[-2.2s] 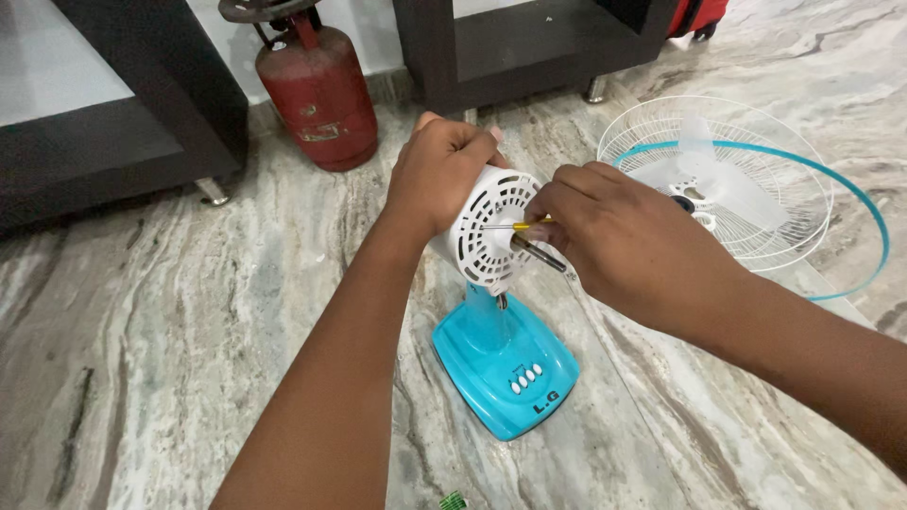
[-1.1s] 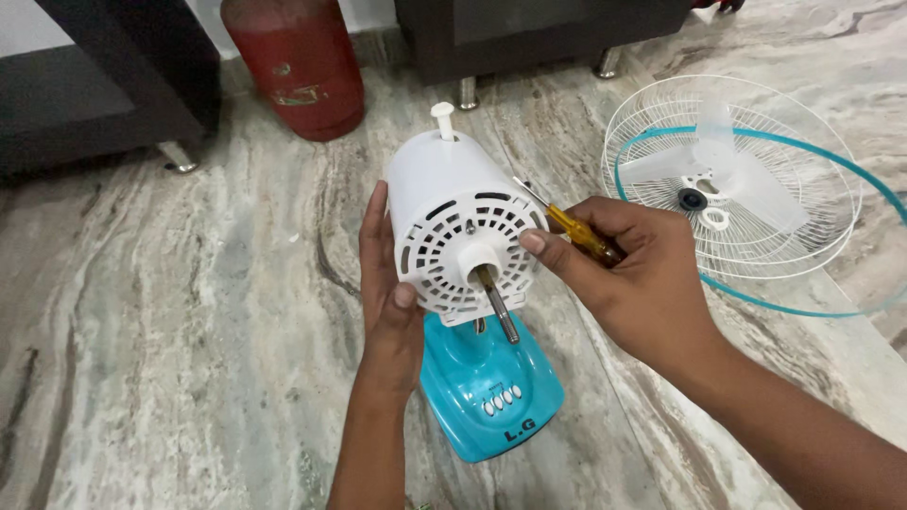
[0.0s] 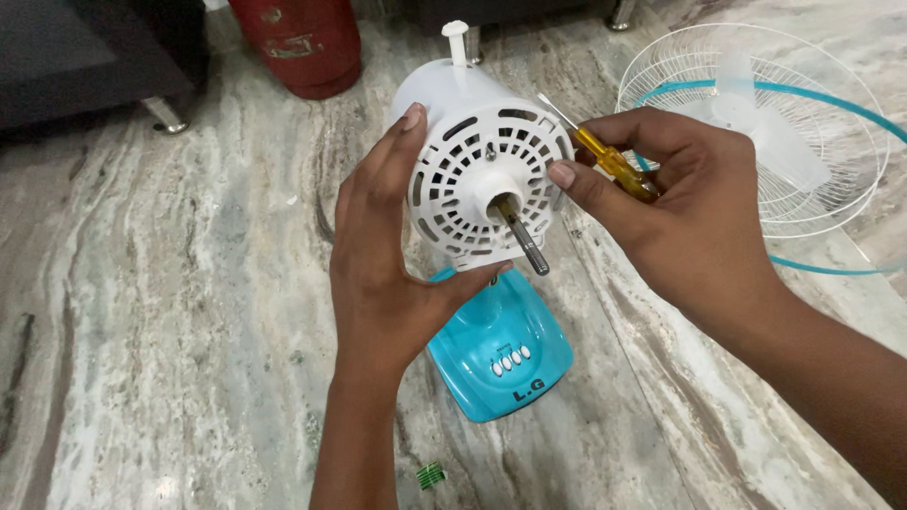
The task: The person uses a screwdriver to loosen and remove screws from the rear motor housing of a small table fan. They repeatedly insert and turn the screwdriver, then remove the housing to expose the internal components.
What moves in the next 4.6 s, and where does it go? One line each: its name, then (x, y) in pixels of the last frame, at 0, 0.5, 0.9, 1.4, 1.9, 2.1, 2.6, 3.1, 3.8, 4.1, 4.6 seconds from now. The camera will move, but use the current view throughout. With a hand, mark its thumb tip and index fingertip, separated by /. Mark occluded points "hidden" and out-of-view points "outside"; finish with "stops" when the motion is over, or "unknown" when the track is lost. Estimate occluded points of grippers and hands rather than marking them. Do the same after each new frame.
table fan with white motor housing and turquoise base: (482, 224) (487, 233) (482, 235) (481, 227) (462, 225) (463, 224) (467, 231) (473, 230) (469, 232) (467, 231) (478, 225)
yellow-handled screwdriver: (602, 153) (603, 142) (595, 141) (626, 126) (640, 207) (648, 194) (617, 218) (612, 234) (596, 242) (617, 200) (715, 58)
small metal screw: hidden hidden hidden hidden hidden hidden hidden hidden hidden (584, 226) (527, 148)
left hand: (506, 268)/(420, 135) (517, 259)/(425, 126) (521, 263)/(413, 134) (516, 268)/(404, 132) (496, 261)/(369, 126) (494, 264)/(369, 124) (496, 269)/(380, 130) (501, 280)/(388, 135) (505, 280)/(383, 135) (505, 278)/(380, 135) (512, 267)/(389, 130)
right hand: (565, 172)/(576, 142) (567, 163)/(568, 137) (561, 157)/(558, 127) (635, 142)/(627, 108) (617, 214)/(644, 206) (625, 206)/(640, 186) (601, 232)/(607, 216) (611, 246)/(613, 237) (603, 251)/(603, 246) (589, 215)/(590, 203) (549, 155)/(550, 115)

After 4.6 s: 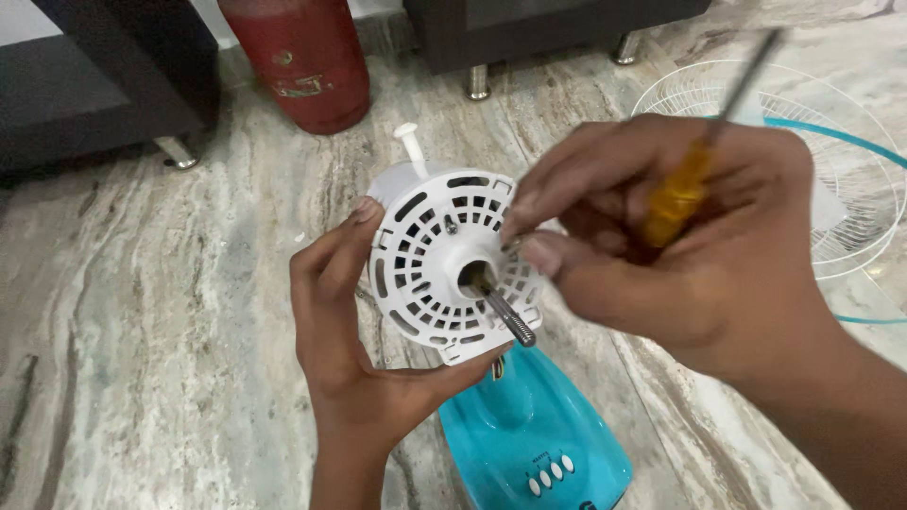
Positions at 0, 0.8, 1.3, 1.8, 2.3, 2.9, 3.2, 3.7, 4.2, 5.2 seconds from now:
table fan with white motor housing and turquoise base: (465, 305) (457, 295) (418, 296) (439, 300) (444, 302) (445, 304) (445, 301) (455, 304) stops
yellow-handled screwdriver: (694, 170) (765, 292) (579, 265) (554, 275) (545, 304) (546, 266) (534, 259) (547, 252) (568, 242) (624, 229)
small metal screw: (507, 246) (568, 301) (462, 291) (450, 290) (454, 290) (461, 291) (461, 291) hidden hidden (478, 304)
left hand: (502, 342)/(372, 217) (489, 316)/(352, 220) (459, 312)/(302, 227) (475, 317)/(331, 229) (479, 327)/(335, 229) (484, 319)/(347, 227) (485, 321)/(349, 224) (495, 327)/(360, 230) (500, 332)/(370, 235) (501, 334)/(365, 234)
right hand: (531, 252)/(529, 216) (599, 311)/(616, 288) (488, 298)/(497, 278) (486, 307)/(488, 284) (487, 312)/(489, 288) (484, 305)/(497, 281) (480, 305)/(498, 281) (483, 303)/(490, 231) (498, 304)/(497, 243) (617, 261)/(617, 218)

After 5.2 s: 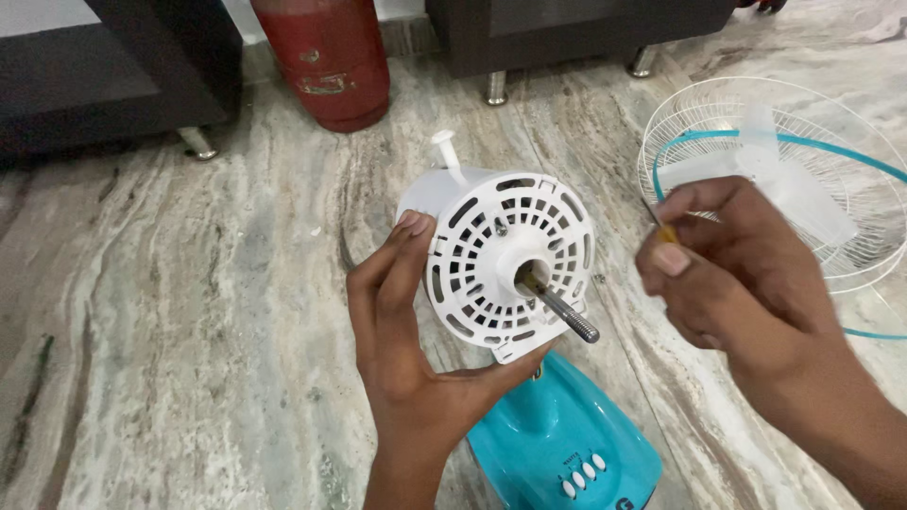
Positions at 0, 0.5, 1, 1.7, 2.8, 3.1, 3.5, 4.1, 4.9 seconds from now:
table fan with white motor housing and turquoise base: (510, 306) (511, 305) (523, 317) (509, 316) (463, 292) (446, 293) (432, 294) (439, 297) (441, 306)
yellow-handled screwdriver: (669, 237) (697, 215) (670, 191) (687, 166) (645, 314) (641, 255) (618, 278) (607, 275) (634, 203)
left hand: (545, 335)/(425, 231) (548, 339)/(423, 227) (517, 358)/(393, 203) (496, 332)/(380, 218) (435, 305)/(338, 217) (411, 297)/(321, 231) (383, 312)/(313, 236) (388, 313)/(321, 238) (378, 324)/(330, 230)
right hand: (662, 268)/(661, 226) (667, 243)/(654, 264) (610, 246)/(614, 238) (661, 203)/(669, 237) (660, 341)/(644, 309) (634, 271)/(622, 244) (610, 295)/(619, 279) (606, 290)/(609, 283) (582, 242)/(574, 228)

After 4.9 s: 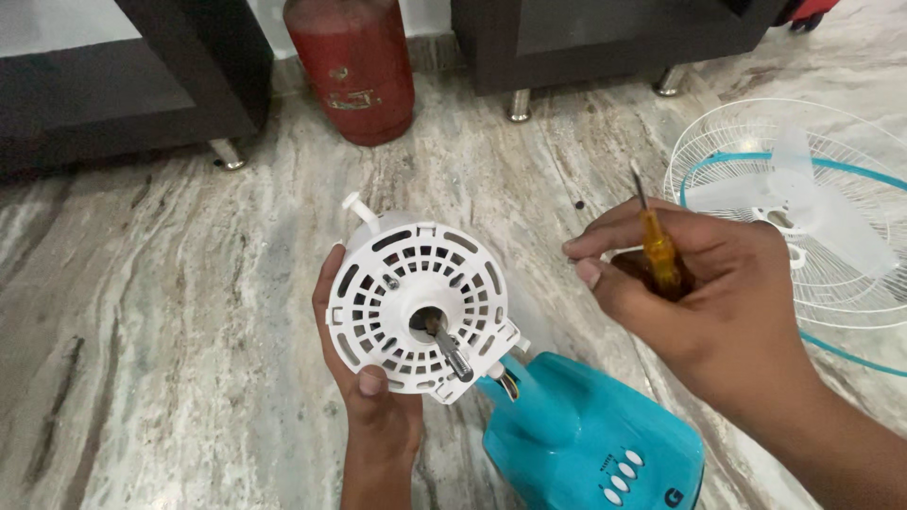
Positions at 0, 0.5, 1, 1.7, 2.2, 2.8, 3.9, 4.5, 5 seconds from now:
table fan with white motor housing and turquoise base: (446, 337) (436, 339) (445, 342) (449, 338) (457, 344) (465, 336) (446, 334) (456, 329) (460, 311)
yellow-handled screwdriver: (655, 238) (562, 285) (516, 290) (501, 282) (523, 224) (624, 207) (620, 303) (696, 332) (539, 447)
small metal screw: (572, 261) (485, 293) hidden hidden hidden (543, 260) stops
small metal screw: hidden hidden hidden hidden hidden hidden hidden (575, 307) (460, 338)
left hand: (377, 361)/(342, 252) (365, 362)/(341, 255) (388, 367)/(350, 252) (394, 361)/(353, 251) (399, 366)/(359, 249) (407, 359)/(352, 256) (384, 362)/(329, 266) (396, 362)/(345, 263) (466, 353)/(359, 258)
right hand: (597, 276)/(590, 261) (510, 320)/(512, 292) (483, 309)/(490, 287) (502, 303)/(492, 281) (473, 288)/(466, 183) (599, 220)/(572, 238) (617, 321)/(622, 315) (603, 320)/(591, 301) (477, 375)/(488, 355)

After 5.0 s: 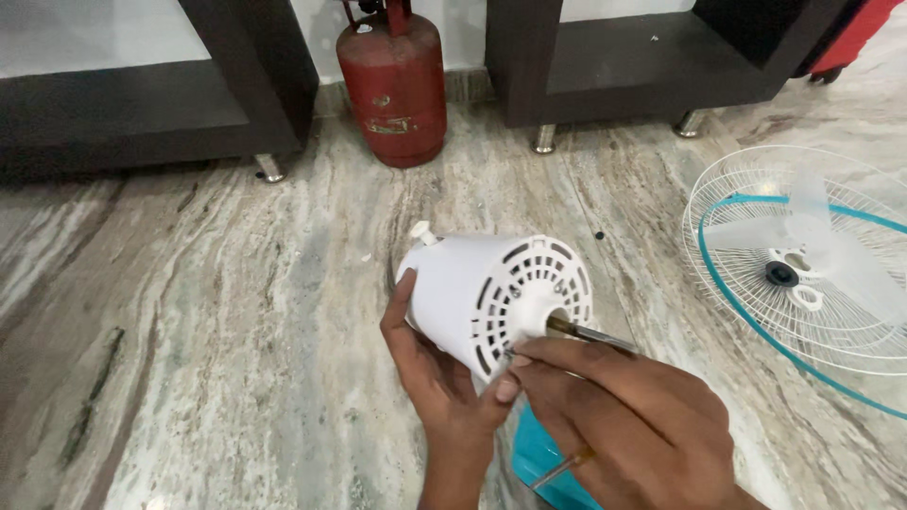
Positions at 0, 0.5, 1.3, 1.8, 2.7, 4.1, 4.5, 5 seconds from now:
table fan with white motor housing and turquoise base: (503, 329) (520, 329) (527, 330) (527, 325) (525, 328) (519, 327) stops
yellow-handled screwdriver: (581, 458) (585, 474) (565, 453) (578, 463) (587, 448) (589, 433) (571, 427) (577, 443)
small metal screw: (509, 353) (546, 353) hidden hidden hidden (529, 352) stops
left hand: (514, 367)/(408, 273) (543, 378)/(429, 272) (547, 373)/(441, 268) (552, 372)/(436, 272) (536, 376)/(432, 268) (523, 367)/(426, 270) (526, 370)/(430, 272) (503, 363)/(427, 269)
right hand: (522, 388)/(535, 370) (565, 412)/(568, 373) (587, 420)/(577, 379) (582, 429)/(571, 359) (587, 402)/(568, 355) (550, 383)/(553, 346) (547, 391)/(564, 349) (548, 388)/(564, 357)

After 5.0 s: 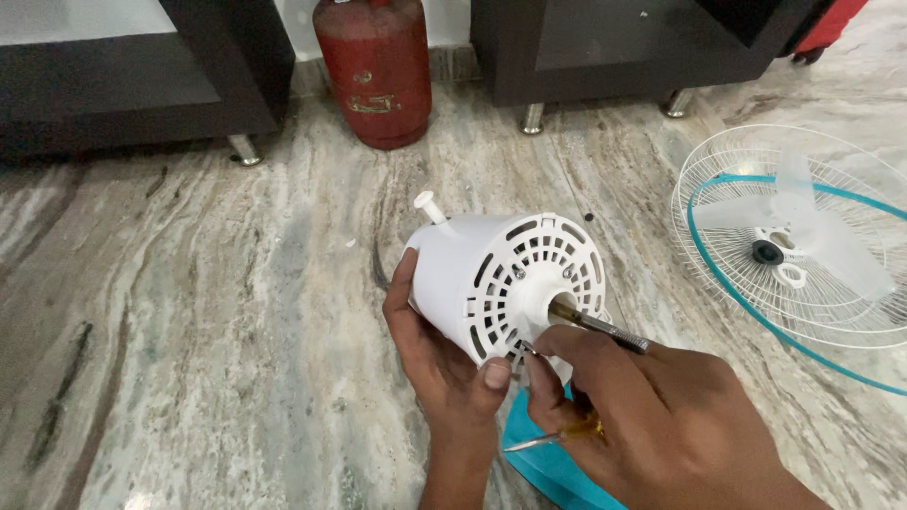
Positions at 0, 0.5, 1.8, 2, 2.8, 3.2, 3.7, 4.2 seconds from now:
table fan with white motor housing and turquoise base: (507, 312) (518, 315) (533, 326) stops
yellow-handled screwdriver: (574, 432) (565, 452) (577, 463) (565, 452) (566, 422) (570, 412) (592, 439) (638, 447)
small metal screw: (526, 346) (524, 358) (529, 361) (525, 358) (560, 354) stops
left hand: (497, 353)/(412, 255) (480, 349)/(412, 248) (502, 362)/(437, 249) (506, 358)/(437, 245) (565, 362)/(451, 245) (578, 368)/(454, 247) (574, 365)/(456, 246) (569, 368)/(455, 247)
right hand: (542, 375)/(559, 343) (540, 386)/(554, 359) (541, 382)/(556, 358) (545, 392)/(565, 354) (572, 419)/(604, 380) (588, 402)/(632, 392) (599, 408)/(591, 342) (595, 377)/(601, 340)

